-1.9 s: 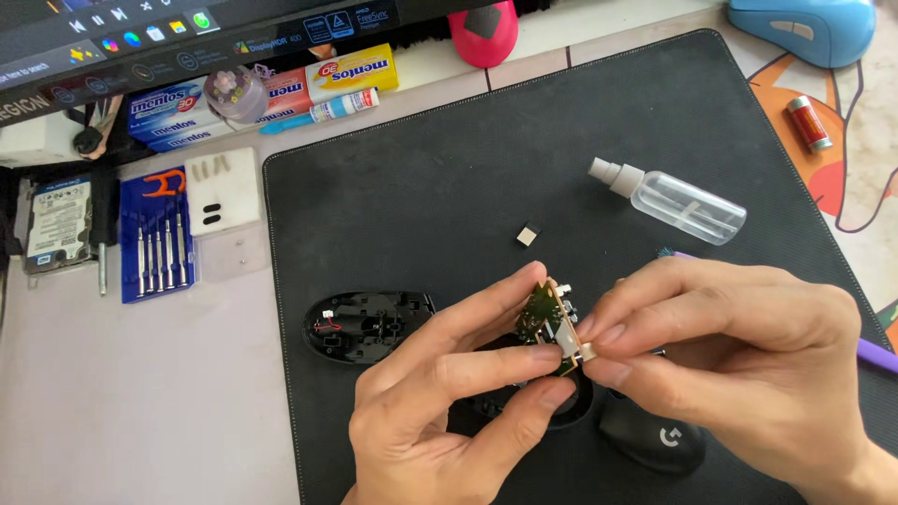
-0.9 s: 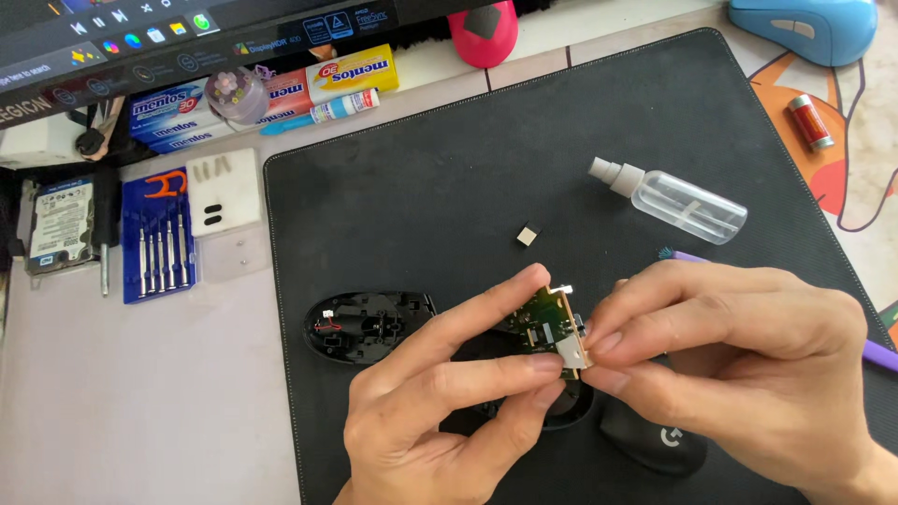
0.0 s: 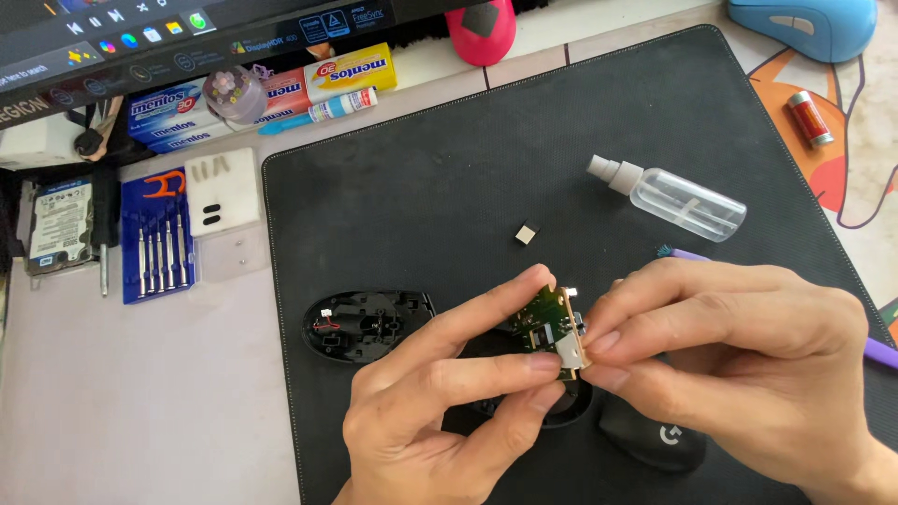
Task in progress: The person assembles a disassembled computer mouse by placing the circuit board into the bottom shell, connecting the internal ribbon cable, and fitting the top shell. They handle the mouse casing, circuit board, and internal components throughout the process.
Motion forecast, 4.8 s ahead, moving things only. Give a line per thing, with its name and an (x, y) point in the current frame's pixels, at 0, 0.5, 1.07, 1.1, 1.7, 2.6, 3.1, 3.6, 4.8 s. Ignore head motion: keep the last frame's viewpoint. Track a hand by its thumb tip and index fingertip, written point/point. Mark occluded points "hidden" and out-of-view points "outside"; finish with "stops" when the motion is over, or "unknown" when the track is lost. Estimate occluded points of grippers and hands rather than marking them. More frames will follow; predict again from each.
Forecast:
left hand: (558, 382)/(548, 370) (556, 379)/(547, 368) (558, 379)/(545, 362) (558, 379)/(545, 362) (555, 378)/(548, 358) stops
right hand: (589, 373)/(602, 356) (589, 369)/(601, 356) (588, 371)/(596, 352) (588, 371)/(596, 352) (589, 363)/(595, 352) (588, 365)/(596, 350) (589, 353)/(599, 351) (597, 359)/(600, 343) (583, 357)/(596, 344)

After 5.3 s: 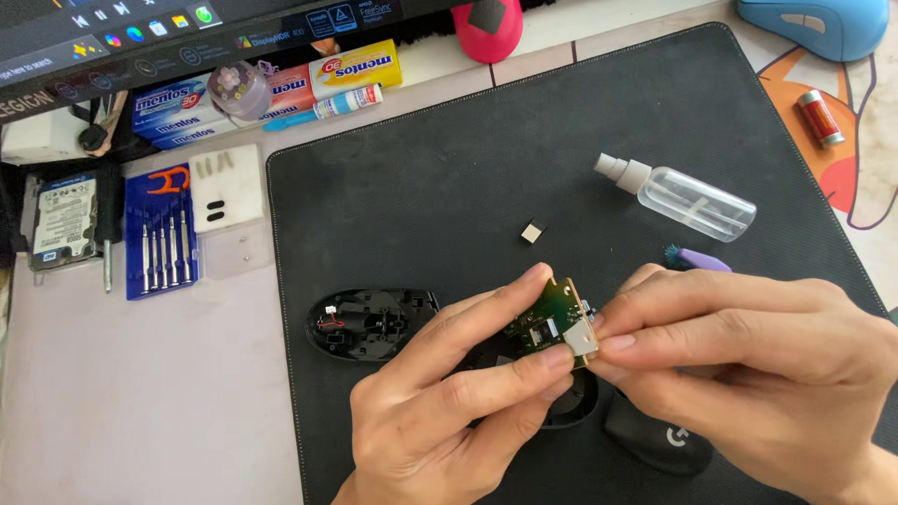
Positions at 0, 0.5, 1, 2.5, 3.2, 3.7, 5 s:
mouse circuit board with scroll wheel: (558, 321) (558, 322) (542, 347) (530, 355) (512, 365) (480, 374) (506, 363)
small white plastic connector: hidden hidden (611, 345) (663, 292) (656, 287) (589, 382) (573, 332)
left hand: (559, 382)/(558, 359) (556, 379)/(562, 357) (553, 396)/(494, 344) (493, 349)/(506, 267) (491, 397)/(509, 275) (564, 388)/(524, 280) (542, 417)/(536, 269)
right hand: (592, 362)/(612, 351) (596, 361)/(611, 349) (621, 365)/(649, 341) (673, 306)/(657, 278) (672, 296)/(645, 295) (588, 388)/(573, 366) (587, 328)/(586, 319)

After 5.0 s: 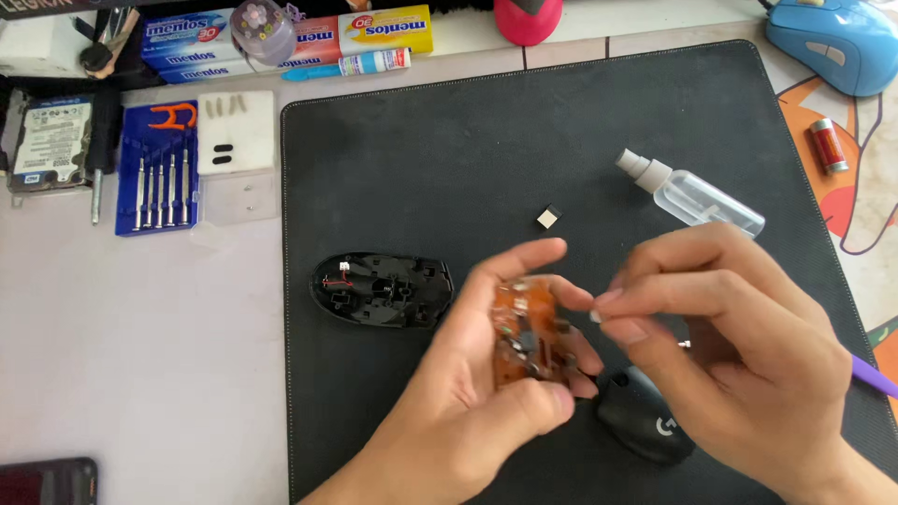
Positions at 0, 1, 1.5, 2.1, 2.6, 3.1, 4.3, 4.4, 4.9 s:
mouse circuit board with scroll wheel: (529, 338) (558, 373) (557, 371) (522, 340) (500, 326) (538, 359) (536, 250) (529, 260) (540, 251)
small white plastic connector: (596, 316) (544, 345) (543, 340) (576, 319) (576, 317) (597, 318) (597, 302) (593, 314) (604, 301)
left hand: (564, 392)/(566, 251) (520, 379)/(580, 261) (516, 357)/(579, 262) (554, 321)/(581, 257) (565, 331)/(556, 250) (518, 386)/(575, 293) (517, 283)/(574, 240) (525, 300)/(551, 230) (509, 275)/(557, 224)
right hand: (611, 313)/(611, 304) (559, 342)/(560, 326) (564, 331)/(558, 323) (598, 305)/(589, 304) (593, 324)/(576, 295) (612, 296)/(608, 308) (607, 306)/(611, 298) (600, 320)/(604, 309) (604, 316)/(649, 244)

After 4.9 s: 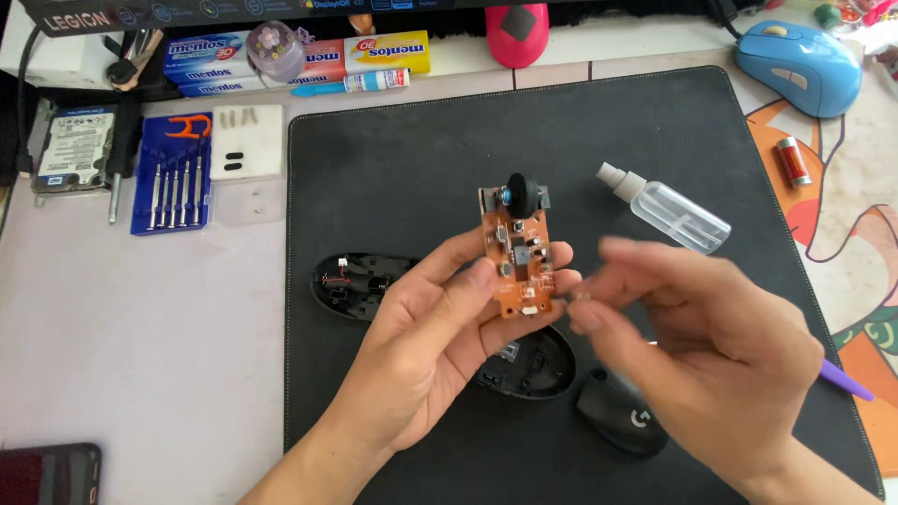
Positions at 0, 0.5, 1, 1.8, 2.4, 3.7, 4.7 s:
mouse circuit board with scroll wheel: (518, 250) (523, 257) (525, 261) (546, 286) (554, 317) (566, 393) (567, 392)
small white plastic connector: (577, 297) (587, 298) (577, 297) (566, 335) (575, 357) hidden hidden
left hand: (489, 269)/(534, 227) (486, 281)/(547, 239) (483, 288)/(542, 241) (492, 326)/(562, 279) (501, 353)/(572, 318) (497, 393)/(552, 361) (495, 400)/(546, 365)
right hand: (578, 311)/(616, 246) (602, 280)/(598, 278) (585, 297)/(594, 284) (582, 334)/(589, 327) (582, 365)/(594, 348) (596, 412)/(620, 395) (596, 406)/(616, 393)

